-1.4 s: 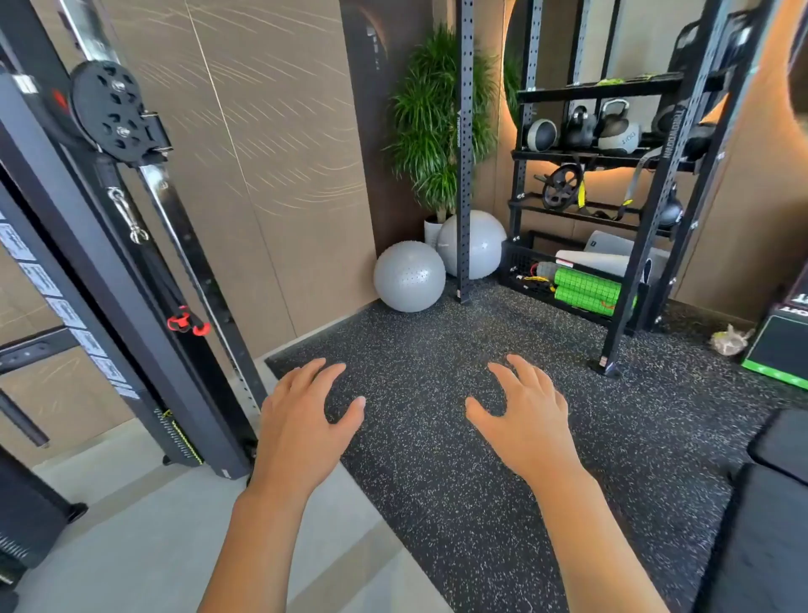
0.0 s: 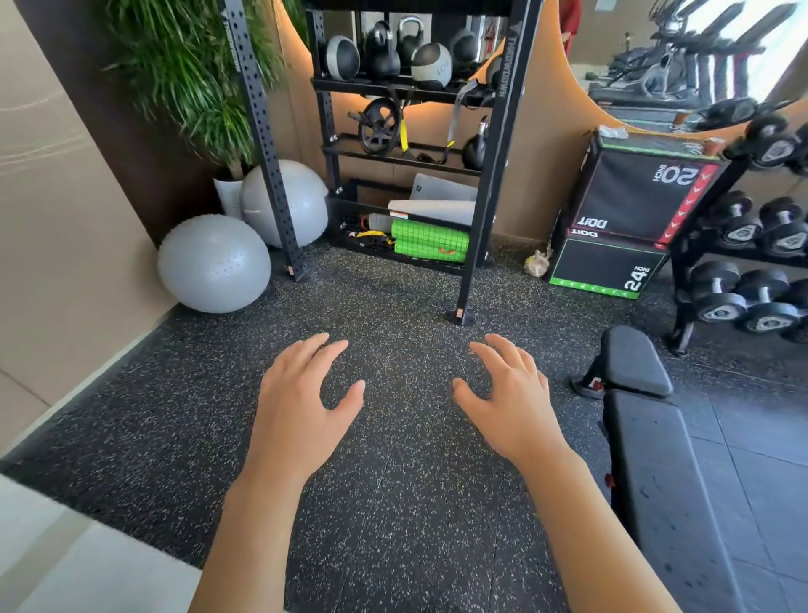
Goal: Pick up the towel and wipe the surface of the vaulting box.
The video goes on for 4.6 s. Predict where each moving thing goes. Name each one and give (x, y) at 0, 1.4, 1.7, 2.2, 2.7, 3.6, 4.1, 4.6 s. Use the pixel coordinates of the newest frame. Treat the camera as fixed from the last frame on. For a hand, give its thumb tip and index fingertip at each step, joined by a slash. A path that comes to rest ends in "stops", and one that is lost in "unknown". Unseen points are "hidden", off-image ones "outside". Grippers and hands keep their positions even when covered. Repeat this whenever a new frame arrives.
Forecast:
left hand: (359, 381)/(344, 341) (508, 192)/(506, 175) (502, 177)/(500, 163) (534, 161)/(532, 148) (566, 142)/(564, 131) (568, 119)/(568, 111) (598, 117)/(599, 109) (621, 113)/(621, 105)
right hand: (457, 377)/(471, 340) (557, 210)/(575, 202) (549, 192)/(566, 184) (576, 176)/(590, 170) (603, 159)/(615, 155) (596, 130)/(608, 128) (626, 127)/(636, 125) (647, 125)/(656, 123)

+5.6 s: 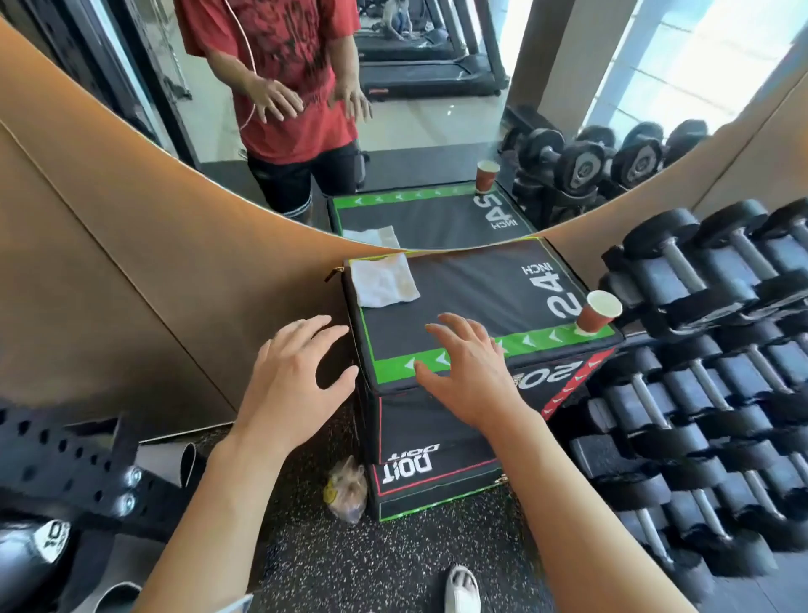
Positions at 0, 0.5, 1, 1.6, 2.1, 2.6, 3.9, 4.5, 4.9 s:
white towel: (384, 279) (384, 279) (382, 274) (401, 284) (471, 320) (476, 324) (475, 338) (515, 318) (535, 340)
left hand: (349, 366)/(344, 328) (380, 309)/(371, 288) (379, 321)/(369, 306) (379, 325)/(370, 312) (430, 342)/(424, 329) (433, 356)/(430, 340) (446, 341)/(444, 327) (489, 315)/(490, 301) (498, 322)/(500, 313)
right hand: (418, 362)/(429, 325) (403, 294)/(402, 270) (377, 299)/(375, 281) (393, 306)/(395, 296) (461, 343)/(466, 334) (454, 344)/(457, 316) (470, 339)/(478, 335) (517, 315)/(528, 313) (537, 339)/(554, 339)

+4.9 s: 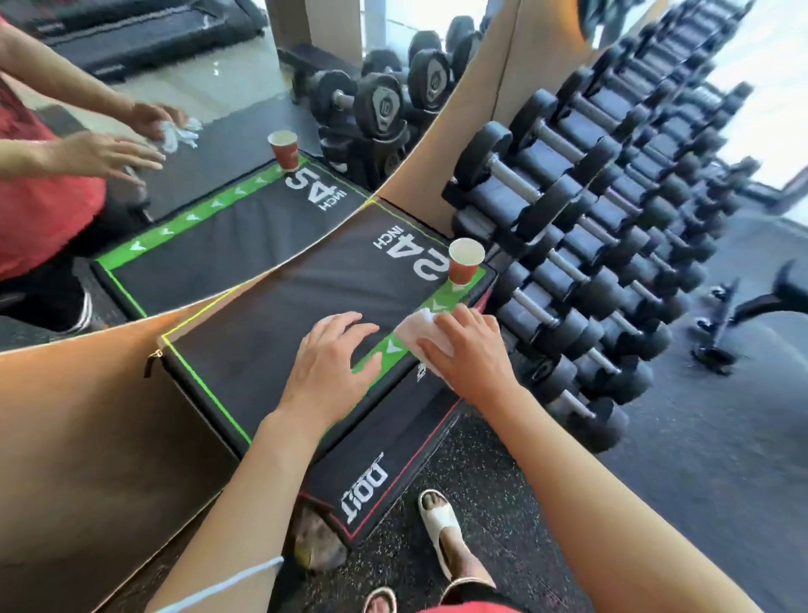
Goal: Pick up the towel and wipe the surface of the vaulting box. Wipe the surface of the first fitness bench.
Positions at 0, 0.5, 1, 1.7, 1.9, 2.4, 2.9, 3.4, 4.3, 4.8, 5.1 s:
white towel: (423, 335) (599, 454) outside outside outside outside outside outside outside outside outside
left hand: (376, 353)/(374, 332) (546, 451)/(543, 414) outside outside outside outside outside outside outside outside outside
right hand: (425, 339)/(441, 328) (600, 462)/(621, 453) outside outside outside outside outside outside outside outside outside

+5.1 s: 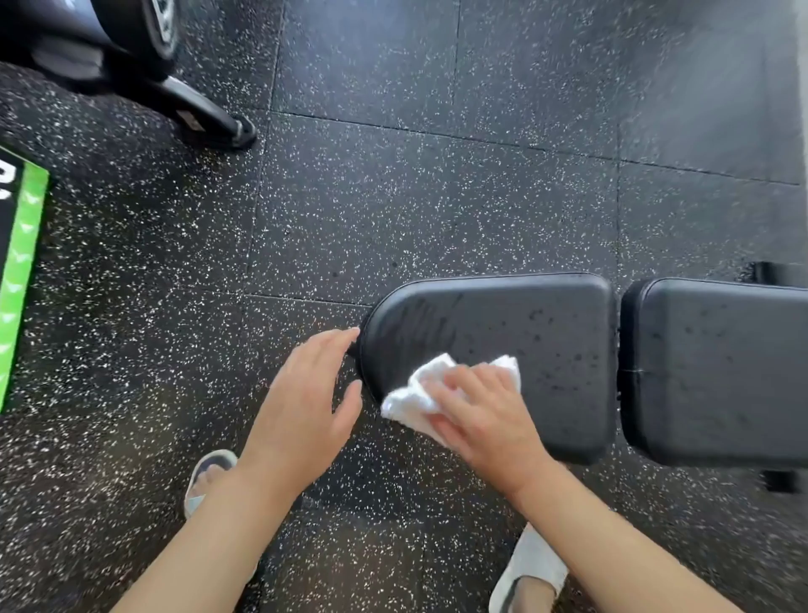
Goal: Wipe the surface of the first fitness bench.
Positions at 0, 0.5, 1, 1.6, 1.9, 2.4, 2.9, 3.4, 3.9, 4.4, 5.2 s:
white towel: (432, 392) (387, 341) (441, 276) (442, 275) (415, 268) (388, 272) (566, 267) (455, 266) (419, 267) (433, 275) (338, 369)
left hand: (356, 384)/(356, 332) (347, 363)/(345, 329) (383, 311)/(380, 292) (384, 310)/(380, 293) (386, 309)/(381, 296) (382, 310)/(383, 312) (382, 312)/(381, 294) (383, 312)/(382, 291) (382, 311)/(381, 295) (383, 311)/(382, 295) (283, 399)/(293, 378)
right hand: (433, 401)/(430, 380) (371, 348)/(385, 337) (437, 271)/(452, 278) (439, 276)/(450, 276) (418, 270)/(436, 281) (389, 276)/(406, 280) (568, 254)/(586, 275) (461, 258)/(482, 280) (424, 263)/(445, 282) (432, 257)/(458, 282) (338, 392)/(355, 385)

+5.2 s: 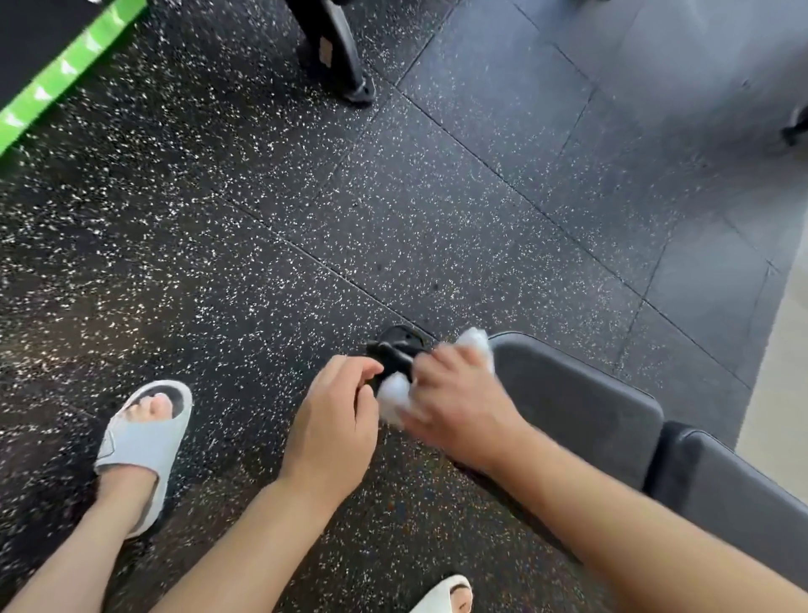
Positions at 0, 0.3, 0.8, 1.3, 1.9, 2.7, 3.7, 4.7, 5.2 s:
white towel: (417, 378) (433, 356) (513, 352) (515, 461) (613, 417) (592, 459) (648, 390) (585, 470) (619, 456)
left hand: (362, 384)/(379, 368) (355, 376)/(376, 358) (437, 357)/(462, 342) (524, 383)/(547, 383) (569, 381)/(564, 352) (574, 385)/(565, 350) (571, 382)/(561, 352) stops
right hand: (407, 400)/(427, 402) (427, 362)/(442, 369) (510, 351)/(527, 345) (510, 460)/(521, 458) (618, 413)/(627, 410) (589, 457)/(598, 459) (661, 383)/(659, 392) (576, 472)/(586, 473) (622, 453)/(630, 470)

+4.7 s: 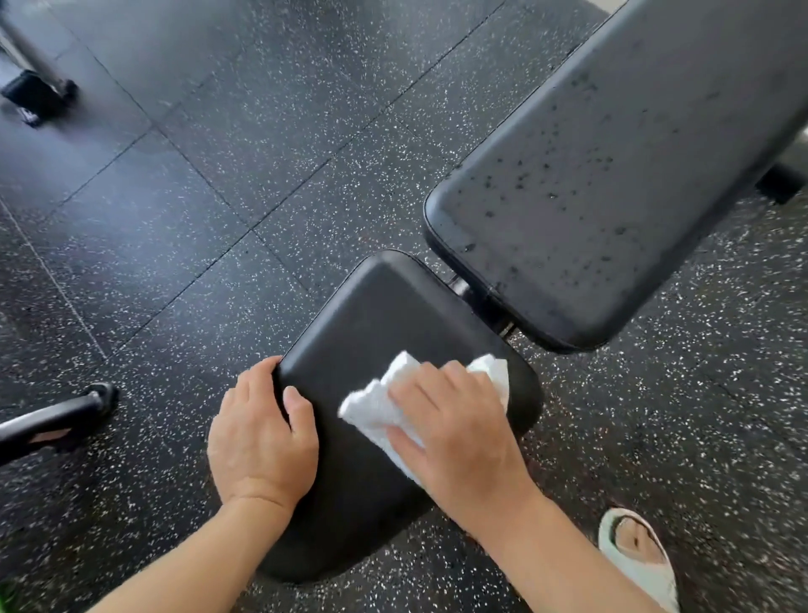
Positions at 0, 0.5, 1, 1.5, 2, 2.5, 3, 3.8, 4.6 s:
white towel: (398, 403) (405, 340) (420, 411) (334, 368) (459, 443) (359, 545) (530, 406) (396, 380) (331, 286)
left hand: (293, 390)/(278, 366) (292, 387)/(281, 366) (286, 388)/(281, 365) (289, 390)/(287, 366) (290, 390)/(279, 362) (279, 382)/(274, 358) (282, 385)/(276, 360) (288, 386)/(281, 366) (292, 391)/(280, 369)
right hand: (394, 419)/(402, 402) (401, 336)/(427, 330) (414, 397)/(431, 381) (329, 365)/(350, 358) (453, 437)/(482, 431) (353, 538)/(385, 523) (536, 406)/(549, 406) (398, 377)/(418, 374) (320, 285)/(343, 276)

